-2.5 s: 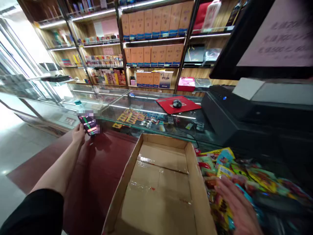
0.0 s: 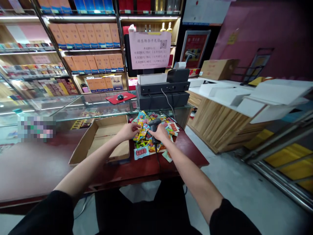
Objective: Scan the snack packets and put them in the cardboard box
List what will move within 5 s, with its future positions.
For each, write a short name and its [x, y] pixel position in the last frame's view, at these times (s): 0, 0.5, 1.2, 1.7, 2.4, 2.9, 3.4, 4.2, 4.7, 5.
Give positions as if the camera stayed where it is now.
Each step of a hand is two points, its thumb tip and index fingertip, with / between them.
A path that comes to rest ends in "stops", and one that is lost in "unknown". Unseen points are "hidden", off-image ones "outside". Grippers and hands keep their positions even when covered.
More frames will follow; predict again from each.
handheld barcode scanner: [155, 125] [155, 103] [150, 108] [150, 109] [151, 108] [153, 107] [167, 101] [157, 111] [164, 126] [167, 131]
long yellow sausage packet: hidden [140, 121] [138, 113] [139, 112] [131, 109] [122, 124] stops
left hand: [139, 131]/[141, 129] [145, 131]/[141, 125] [140, 113]/[137, 114] [141, 113]/[140, 113] [133, 109]/[131, 108] [122, 116]/[118, 113] [148, 120]/[146, 119] [141, 118]/[140, 117] [145, 121]/[144, 119] [146, 120]/[142, 119]
right hand: [150, 130]/[157, 127] [154, 105]/[154, 106] [147, 110]/[149, 114] [146, 112]/[147, 116] [147, 111]/[146, 113] [148, 111]/[148, 112] [164, 106]/[163, 108] [154, 114]/[155, 116] [158, 130]/[160, 133] [159, 134]/[160, 137]

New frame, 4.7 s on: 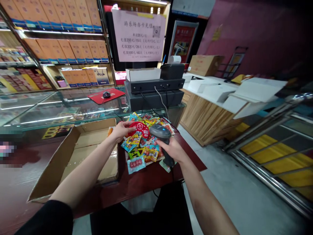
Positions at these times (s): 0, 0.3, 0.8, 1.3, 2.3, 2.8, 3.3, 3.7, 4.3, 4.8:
handheld barcode scanner: [161, 133] [164, 140] [149, 144] [149, 144] [165, 137] [179, 142] [163, 142] [156, 144] [154, 141] [151, 138]
red sausage packet: [140, 128] [142, 125] [143, 130] [143, 130] [84, 163] stops
left hand: [139, 129]/[137, 124] [139, 127]/[134, 126] [139, 130]/[135, 127] [139, 130]/[136, 128] [127, 130]/[125, 128] [142, 138]/[145, 129] [142, 130]/[139, 129] [143, 127]/[141, 125] [142, 125]/[141, 123] [140, 124]/[139, 122]
right hand: [155, 140]/[157, 144] [157, 146]/[157, 148] [145, 153]/[145, 150] [146, 152]/[145, 150] [158, 145]/[158, 146] [172, 148]/[171, 147] [158, 150]/[159, 152] [151, 153]/[151, 153] [151, 149]/[150, 148] [148, 146]/[147, 142]

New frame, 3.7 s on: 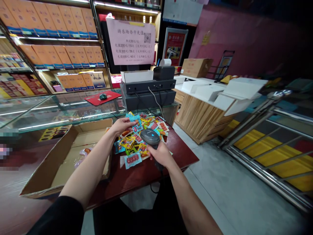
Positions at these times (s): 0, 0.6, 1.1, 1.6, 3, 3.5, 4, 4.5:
handheld barcode scanner: [150, 138] [149, 135] [146, 133] [148, 132] [169, 130] [164, 133] [148, 134] [149, 134]
blue snack packet: [134, 122] [135, 121] [133, 119] [133, 119] [93, 149] stops
blue snack packet: hidden hidden hidden hidden [153, 133] [150, 131] [137, 119] [138, 120]
left hand: [138, 123]/[137, 121] [137, 121]/[136, 120] [135, 120]/[135, 119] [135, 118]/[134, 118] [156, 135]/[152, 132] [149, 134]/[148, 134] [140, 120]/[136, 120] [140, 121]/[135, 120]
right hand: [146, 146]/[146, 147] [146, 143]/[145, 142] [143, 140]/[142, 137] [144, 139]/[144, 139] [163, 135]/[164, 135] [159, 138]/[159, 139] [143, 140]/[144, 136] [144, 140]/[145, 138]

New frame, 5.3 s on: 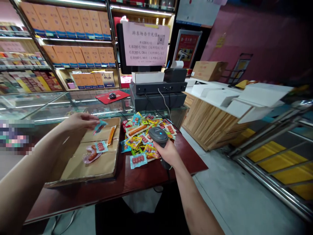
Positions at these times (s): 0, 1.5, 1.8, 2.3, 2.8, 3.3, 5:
handheld barcode scanner: [158, 136] hidden [156, 131] [155, 131] [157, 130] [158, 128] [165, 133]
yellow snack packet: hidden [145, 128] [143, 126] [144, 125] [140, 122] [100, 138] [100, 138]
left hand: [100, 124]/[100, 121] [149, 131]/[147, 129] [148, 129]/[144, 129] [148, 130]/[145, 130] [144, 126]/[142, 124] [100, 119]/[99, 117] [145, 126]/[142, 124]

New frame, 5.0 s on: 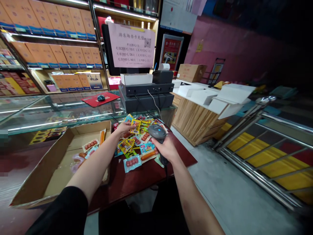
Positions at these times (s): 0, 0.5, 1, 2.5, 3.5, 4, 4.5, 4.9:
handheld barcode scanner: [157, 133] [147, 138] [147, 137] [169, 129] [155, 133] [144, 135] [145, 134] [148, 134]
yellow snack packet: [135, 125] [135, 123] hidden [87, 150] stops
blue snack packet: hidden hidden hidden hidden [133, 125] [130, 123] [131, 123] [107, 137]
right hand: [151, 139]/[152, 141] [144, 144]/[144, 142] [144, 144]/[145, 144] [165, 134]/[166, 137] [149, 138]/[150, 139] [139, 141]/[141, 144] [140, 140]/[142, 142] [143, 140]/[144, 139]

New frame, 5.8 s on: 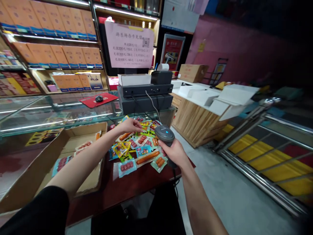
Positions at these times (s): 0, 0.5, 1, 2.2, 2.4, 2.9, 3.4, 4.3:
handheld barcode scanner: [165, 135] [175, 138] [156, 136] [132, 135] [132, 136] [133, 136] [145, 134] [175, 136]
green snack packet: hidden hidden [136, 125] [125, 125] [125, 123] [79, 127] [78, 134] [77, 148]
left hand: [144, 132]/[141, 130] [149, 136]/[143, 127] [138, 129]/[131, 127] [122, 131]/[121, 127] [123, 130]/[120, 127] [76, 129]/[72, 126] [112, 125]/[110, 122] [152, 136]/[155, 133]
right hand: [158, 141]/[160, 140] [169, 143]/[170, 145] [151, 143]/[151, 140] [128, 143]/[129, 141] [128, 144]/[130, 144] [128, 144]/[131, 146] [140, 141]/[141, 141] [170, 141]/[170, 143]

